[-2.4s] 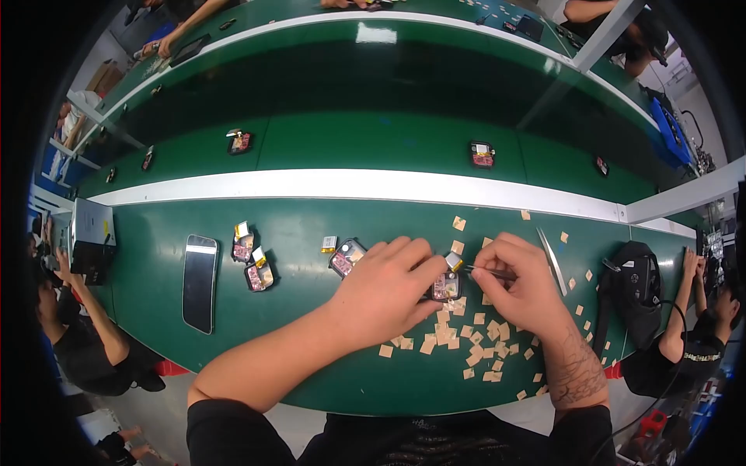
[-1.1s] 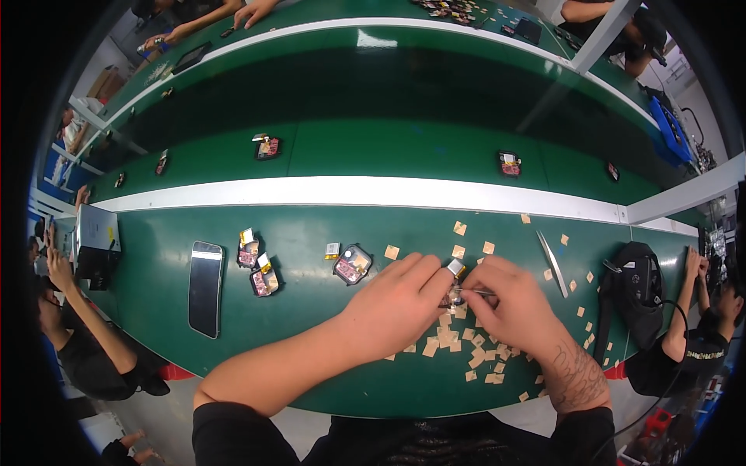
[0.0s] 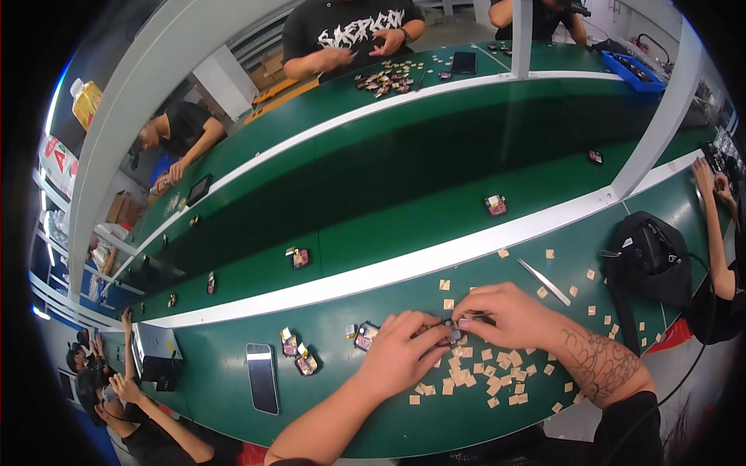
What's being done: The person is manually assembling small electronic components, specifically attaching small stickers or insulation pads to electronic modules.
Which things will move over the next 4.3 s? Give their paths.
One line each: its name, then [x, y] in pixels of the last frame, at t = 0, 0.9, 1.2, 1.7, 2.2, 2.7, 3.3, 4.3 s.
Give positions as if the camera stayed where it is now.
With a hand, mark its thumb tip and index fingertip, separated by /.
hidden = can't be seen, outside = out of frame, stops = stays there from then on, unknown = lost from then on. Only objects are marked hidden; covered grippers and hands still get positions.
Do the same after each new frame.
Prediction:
metal tweezers: [476, 316] [466, 335] [478, 324] [484, 328] [481, 335] [480, 335] [480, 341] [483, 343]
black electronic module with battery: [450, 332] [440, 335] [429, 334] [425, 341] [420, 344] [420, 345] [424, 346] [427, 346]
right hand: [464, 327]/[456, 319] [462, 342]/[452, 328] [464, 332]/[453, 320] [464, 336]/[457, 326] [461, 342]/[465, 333] [464, 337]/[465, 330] [467, 346]/[464, 336] [473, 347]/[464, 336]

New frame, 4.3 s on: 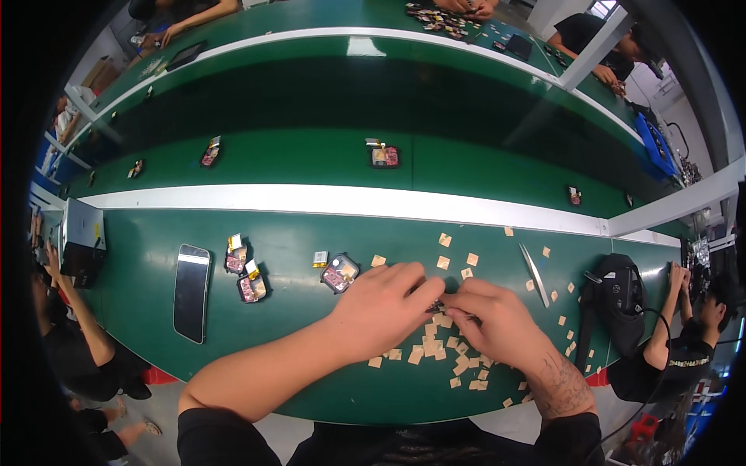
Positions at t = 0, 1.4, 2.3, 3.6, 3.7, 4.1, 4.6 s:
metal tweezers: [464, 315] [435, 266] [456, 248] [453, 282] [455, 283] [462, 287] [466, 295]
black electronic module with battery: [437, 305] [371, 144] [437, 158] stops
black electronic module with battery: [385, 156] [385, 156] [402, 260] [435, 273] [438, 273] [440, 282] [448, 294]
left hand: [428, 314]/[435, 292] [361, 149]/[368, 119] [420, 294]/[429, 248] [425, 295]/[438, 265] [429, 296]/[440, 266] [437, 304]/[451, 271] [437, 313]/[456, 275]
right hand: [452, 316]/[446, 302] [443, 273]/[442, 271] [464, 259]/[456, 249] [461, 287]/[457, 278] [463, 289]/[460, 280] [470, 293]/[476, 288] [483, 310]/[482, 295]

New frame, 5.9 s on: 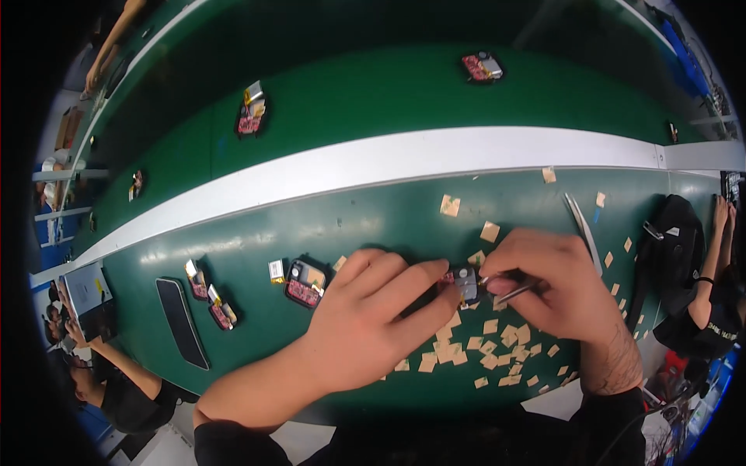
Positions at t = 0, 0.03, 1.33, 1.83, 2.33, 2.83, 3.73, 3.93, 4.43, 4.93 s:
metal tweezers: [513, 292] [516, 291] [511, 286] [480, 311] [490, 291] [494, 290] [505, 287] [504, 286] [505, 288] [496, 288]
black electronic module with battery: [462, 287] [461, 284] [457, 281] [457, 283] [462, 286] [465, 286] [464, 283] [463, 282] [452, 272] [450, 272]
left hand: [430, 315]/[451, 291] [430, 315]/[450, 290] [429, 309]/[452, 288] [427, 308]/[446, 284] [434, 309]/[454, 266] [435, 305]/[457, 264] [435, 307]/[456, 265] [435, 306]/[455, 264] [448, 308]/[462, 295] [436, 308]/[446, 279]
right hand: [500, 283]/[487, 268] [500, 283]/[489, 270] [497, 299]/[474, 268] [490, 305]/[460, 270] [479, 294]/[463, 270] [485, 291]/[469, 266] [486, 285]/[468, 263] [485, 285]/[467, 263] [480, 286]/[463, 262] [474, 286]/[461, 261]

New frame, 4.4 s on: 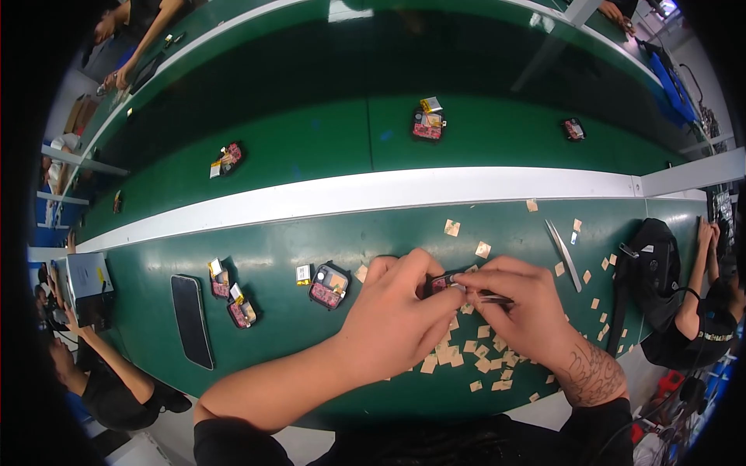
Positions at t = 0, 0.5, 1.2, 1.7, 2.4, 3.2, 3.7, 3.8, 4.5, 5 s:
metal tweezers: [494, 299] [487, 300] [487, 301] [483, 304] [481, 239] [491, 285] [507, 292] [504, 285] [504, 250] [517, 252]
black electronic module with battery: [449, 287] [444, 288] [439, 291] [437, 297] [448, 291] [448, 296] [473, 302] [476, 299] [544, 118] [555, 114]
black electronic module with battery: [428, 123] [428, 123] [428, 123] [428, 123] [428, 123] [428, 123] [428, 123] [428, 123] [428, 123] [591, 139]
left hand: [445, 318]/[457, 305] [435, 315]/[445, 289] [439, 315]/[451, 286] [440, 316]/[456, 287] [430, 317]/[446, 298] [431, 310]/[452, 279] [451, 312]/[453, 283] [442, 307]/[444, 283] [484, 116]/[480, 96] [541, 150]/[543, 113]
right hand: [473, 299]/[458, 277] [468, 299]/[457, 277] [474, 297]/[457, 275] [466, 296]/[457, 283] [491, 257]/[483, 238] [468, 289]/[465, 263] [469, 299]/[464, 271] [468, 297]/[464, 265] [506, 254]/[494, 242] [512, 251]/[499, 246]

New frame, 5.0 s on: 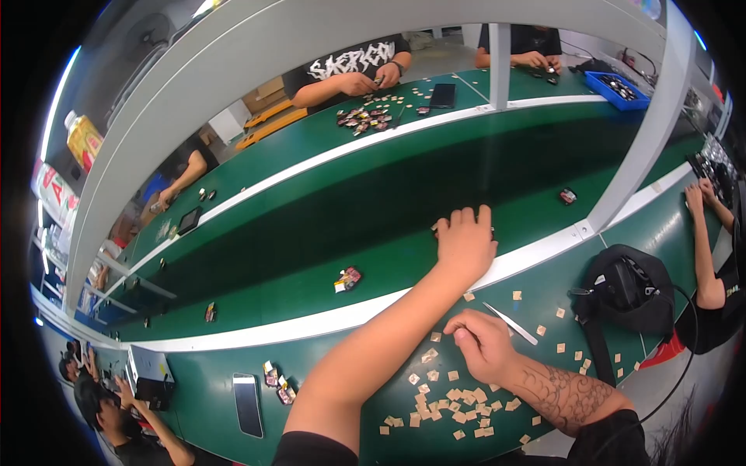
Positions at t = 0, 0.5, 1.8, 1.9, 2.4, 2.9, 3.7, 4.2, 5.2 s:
metal tweezers: [455, 330] [461, 329] [445, 367] [447, 365] [450, 370] [447, 373] [441, 377] [443, 375] [440, 365]
black electronic module with battery: [487, 233] hidden [422, 373] [422, 374] [416, 375] [418, 374] [416, 372] [415, 373] [400, 375]
left hand: [491, 244]/[483, 214] [480, 269]/[487, 233] [419, 393]/[413, 346] [418, 392]/[413, 346] [414, 397]/[419, 375] [408, 400]/[418, 383] [419, 399]/[418, 378] stops
right hand: [457, 331]/[447, 330] [464, 330]/[448, 325] [441, 376]/[434, 363] [439, 375]/[428, 360] [442, 380]/[427, 367] [444, 379]/[427, 364] [437, 385]/[423, 368] [433, 384]/[424, 369] [431, 367]/[425, 358]

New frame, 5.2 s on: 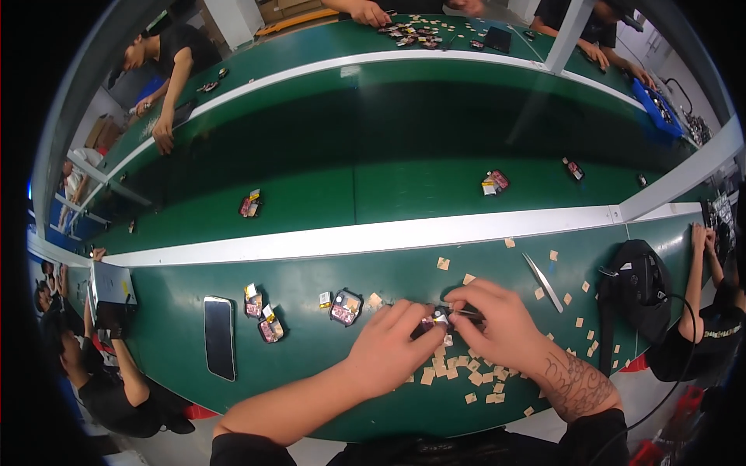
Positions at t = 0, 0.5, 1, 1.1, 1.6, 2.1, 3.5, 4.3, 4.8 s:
metal tweezers: [469, 313] [484, 310] [492, 254] hidden hidden hidden hidden [474, 311] [472, 322]
black electronic module with battery: [432, 319] [463, 318] [484, 198] [484, 179] [506, 167] stops
black electronic module with battery: [497, 182] [497, 182] [497, 182] [497, 182] [493, 179] [424, 288] [452, 312] [461, 319] [455, 326]
left hand: [431, 344]/[439, 328] [439, 326]/[440, 303] [448, 204]/[446, 188] [450, 182]/[447, 168] [511, 193]/[529, 156] [440, 306]/[453, 272] [433, 335]/[458, 280] [437, 341]/[448, 273] [436, 342]/[440, 314]
right hand: [457, 314]/[453, 303] [455, 318]/[454, 305] [483, 268]/[487, 242] [485, 265]/[482, 249] [468, 277]/[463, 256] [475, 280]/[465, 264] [473, 332]/[454, 316] [467, 322]/[463, 299] [460, 325]/[454, 311]

